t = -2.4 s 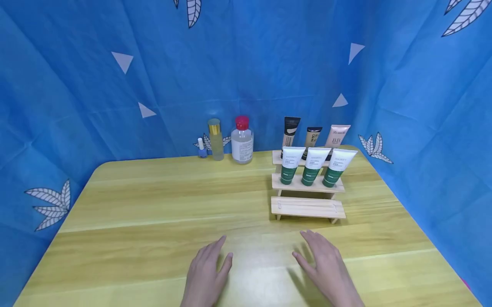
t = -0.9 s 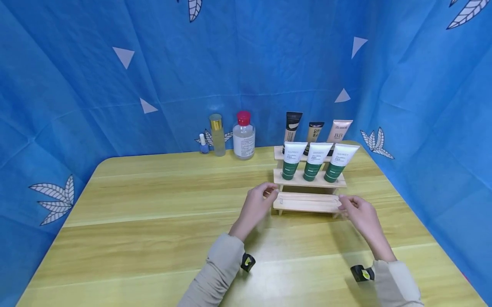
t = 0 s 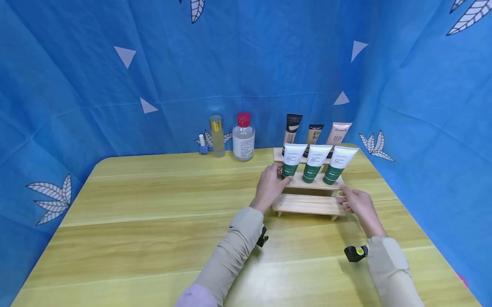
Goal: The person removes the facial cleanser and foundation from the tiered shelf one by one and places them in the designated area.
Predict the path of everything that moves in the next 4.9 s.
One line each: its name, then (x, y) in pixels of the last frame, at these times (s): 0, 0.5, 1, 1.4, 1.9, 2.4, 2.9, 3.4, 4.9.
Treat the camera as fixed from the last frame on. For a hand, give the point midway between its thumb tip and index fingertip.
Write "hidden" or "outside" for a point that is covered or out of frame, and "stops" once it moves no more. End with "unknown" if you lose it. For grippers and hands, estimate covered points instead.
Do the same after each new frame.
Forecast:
green and white cleanser tube: (291, 161) (292, 161) (288, 163) (272, 162) (244, 160) (227, 169) (196, 176) (172, 188) (155, 198)
left hand: (288, 171) (290, 171) (287, 172) (275, 175) (252, 177) (235, 187) (203, 192) (175, 198) (155, 208)

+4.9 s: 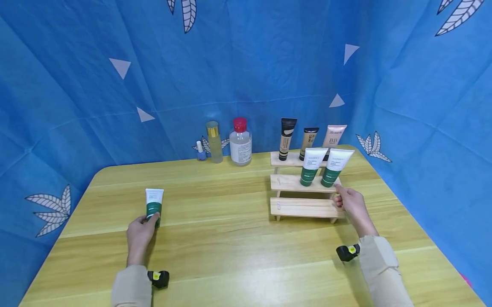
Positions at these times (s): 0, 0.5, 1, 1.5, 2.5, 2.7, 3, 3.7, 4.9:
left hand: (154, 215) (152, 215) (148, 214) (146, 213) (190, 195) (205, 193) (225, 190) (255, 188) (301, 175)

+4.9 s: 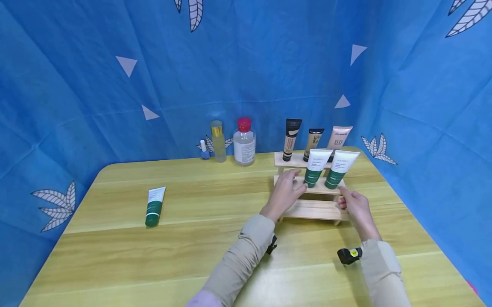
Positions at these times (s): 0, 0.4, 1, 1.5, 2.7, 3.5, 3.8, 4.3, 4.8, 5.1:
green and white cleanser tube: (316, 167) (316, 167) (314, 169) (308, 168) (277, 180) (239, 174) (214, 173) (188, 183) (185, 193) (188, 197)
left hand: (304, 176) (312, 175) (312, 176) (306, 176) (281, 191) (242, 186) (218, 185) (192, 193) (186, 201) (189, 204)

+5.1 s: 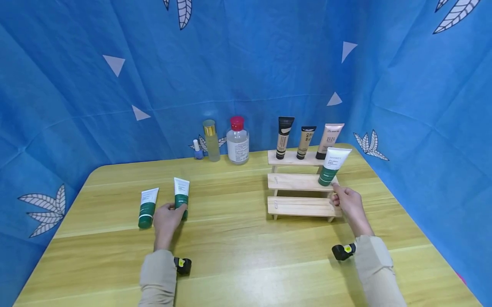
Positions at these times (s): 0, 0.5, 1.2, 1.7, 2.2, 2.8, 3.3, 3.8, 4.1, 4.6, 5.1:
left hand: (183, 205) (182, 206) (178, 204) (178, 201) (211, 194) (266, 190) (301, 188) (317, 182) (322, 176) (328, 174) (329, 173)

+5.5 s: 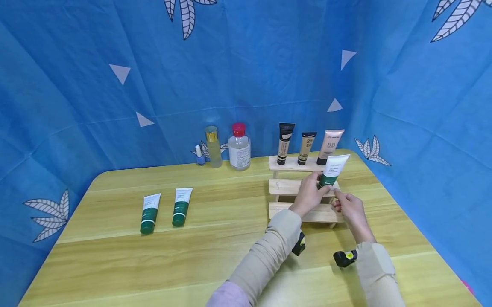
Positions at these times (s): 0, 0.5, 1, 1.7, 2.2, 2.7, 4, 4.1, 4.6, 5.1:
green and white cleanser tube: (331, 172) (324, 174) (292, 173) (254, 168) (233, 172) (217, 183) (213, 199) (213, 199) (211, 202) (211, 203)
left hand: (328, 179) (322, 182) (297, 184) (260, 180) (238, 184) (221, 194) (214, 209) (214, 207) (210, 206) (209, 207)

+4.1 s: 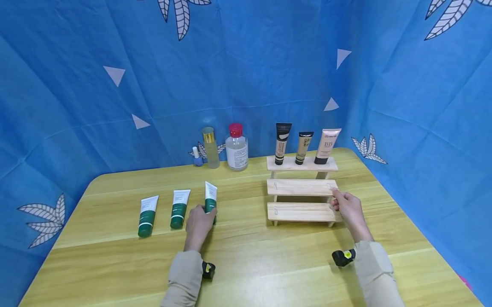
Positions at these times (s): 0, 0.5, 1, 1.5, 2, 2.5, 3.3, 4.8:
black and beige foundation tube: (281, 143) (281, 143) (281, 143) (281, 143) (281, 143) (281, 143) (281, 143) (264, 146)
left hand: (212, 208) (209, 207) (207, 208) (210, 202) (229, 190) (256, 170) (278, 154) (268, 153)

